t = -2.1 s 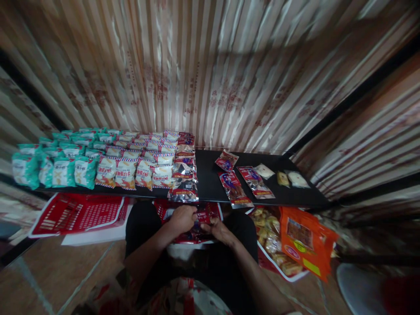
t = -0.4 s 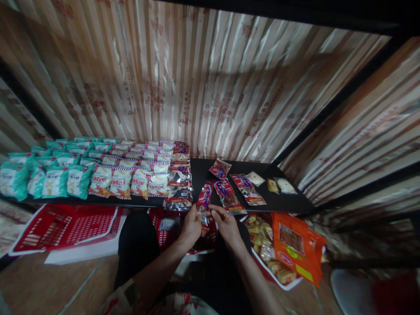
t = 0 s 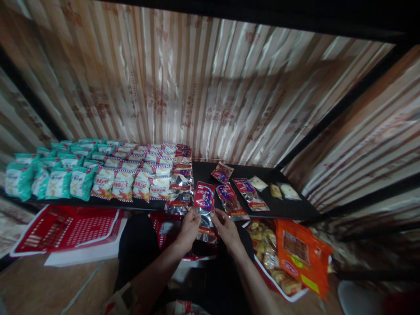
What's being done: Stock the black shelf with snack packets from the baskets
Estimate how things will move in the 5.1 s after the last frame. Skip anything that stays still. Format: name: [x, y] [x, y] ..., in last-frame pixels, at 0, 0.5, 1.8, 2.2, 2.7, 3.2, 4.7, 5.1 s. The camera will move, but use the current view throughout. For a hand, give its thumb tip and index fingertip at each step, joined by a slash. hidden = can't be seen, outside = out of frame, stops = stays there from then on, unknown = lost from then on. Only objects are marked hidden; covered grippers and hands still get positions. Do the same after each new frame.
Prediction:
red and silver snack packet: [205, 208] [201, 200] [187, 161] [186, 159] [186, 157] stops
right hand: [211, 213]/[212, 210] [208, 207]/[208, 210] [190, 166]/[193, 161] [189, 164]/[190, 161] [190, 162]/[189, 159] [190, 161]/[187, 158] [191, 160]/[188, 159] [188, 156]/[184, 157]

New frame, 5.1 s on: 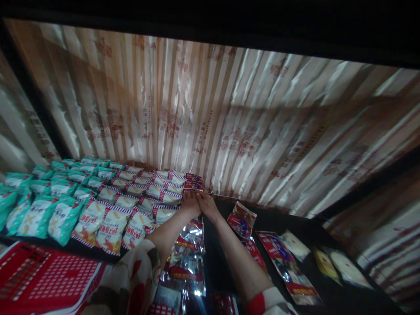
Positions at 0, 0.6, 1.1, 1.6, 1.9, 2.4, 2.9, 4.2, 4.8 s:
left hand: [198, 204]/[196, 194] [201, 213]/[202, 198] [194, 228]/[191, 211] [198, 229]/[193, 214] [198, 229]/[193, 214] [198, 230]/[193, 215] [197, 231]/[193, 217] [199, 230]/[193, 214] [198, 229]/[191, 213]
right hand: [198, 194]/[192, 194] [195, 198]/[189, 197] [188, 199]/[189, 194] [184, 199]/[186, 189] [182, 200]/[185, 190] [182, 201]/[184, 191] [182, 201]/[184, 191] [184, 198]/[187, 189] [185, 201]/[185, 192]

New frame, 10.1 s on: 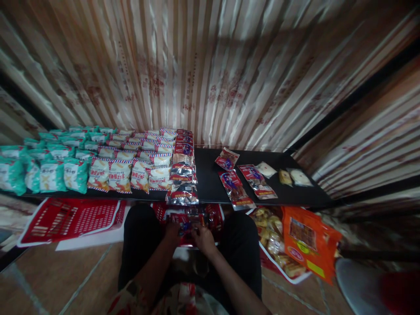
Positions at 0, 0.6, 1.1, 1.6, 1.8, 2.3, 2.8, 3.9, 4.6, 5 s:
red and silver snack packet: [187, 228] [183, 230] [185, 230] [186, 226] [190, 223] [198, 219] [197, 216] [194, 216] [195, 195] [189, 180]
right hand: [193, 231]/[190, 226] [191, 239]/[186, 225] [198, 237]/[188, 233] [195, 232]/[194, 241] [197, 230]/[195, 236] [205, 226]/[203, 230] [205, 228]/[200, 225] [205, 209]/[200, 204] [201, 180]/[201, 180] [197, 167]/[202, 162]

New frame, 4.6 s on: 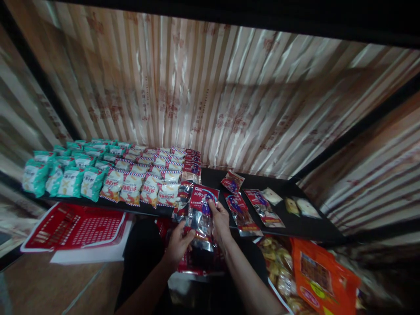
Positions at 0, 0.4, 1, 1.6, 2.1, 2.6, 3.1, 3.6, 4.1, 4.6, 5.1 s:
red and silver snack packet: [202, 214] [197, 198] [192, 188] [192, 184] [191, 184] [190, 184] [188, 185] [190, 185] [190, 187] [191, 184] [191, 183]
left hand: [195, 229]/[193, 225] [194, 210]/[191, 207] [191, 199]/[188, 199] [190, 196]/[187, 196] [189, 195]/[185, 196] [188, 196]/[183, 195] [187, 197]/[183, 195] [188, 197]/[183, 198] [186, 207]/[183, 204] [191, 202]/[190, 185] [191, 196]/[189, 181]
right hand: [209, 200]/[209, 200] [205, 187]/[209, 182] [202, 181]/[201, 176] [201, 178]/[200, 173] [199, 178]/[198, 173] [198, 177]/[197, 173] [187, 177]/[187, 171] stops

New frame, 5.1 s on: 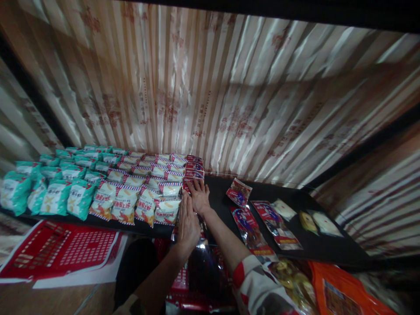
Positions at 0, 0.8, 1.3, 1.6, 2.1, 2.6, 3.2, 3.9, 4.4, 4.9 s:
red and silver snack packet: [192, 197] [193, 195] [192, 195] [192, 195] [193, 196] [192, 198] [194, 200] [211, 201] [202, 200] [193, 198]
left hand: [193, 214]/[190, 196] [199, 206]/[195, 192] [199, 208]/[194, 195] [199, 208]/[193, 195] [200, 210]/[194, 195] [198, 215]/[196, 200] [199, 217]/[198, 203] [214, 235]/[217, 217] [207, 237]/[210, 219] [198, 225]/[198, 210]
right hand: [186, 190]/[187, 182] [191, 187]/[189, 180] [193, 187]/[191, 181] [198, 188]/[200, 181] [203, 194]/[208, 186] [205, 192]/[205, 187] [207, 191]/[206, 191] [225, 191]/[225, 195] [214, 192]/[216, 193] [205, 191]/[208, 184]

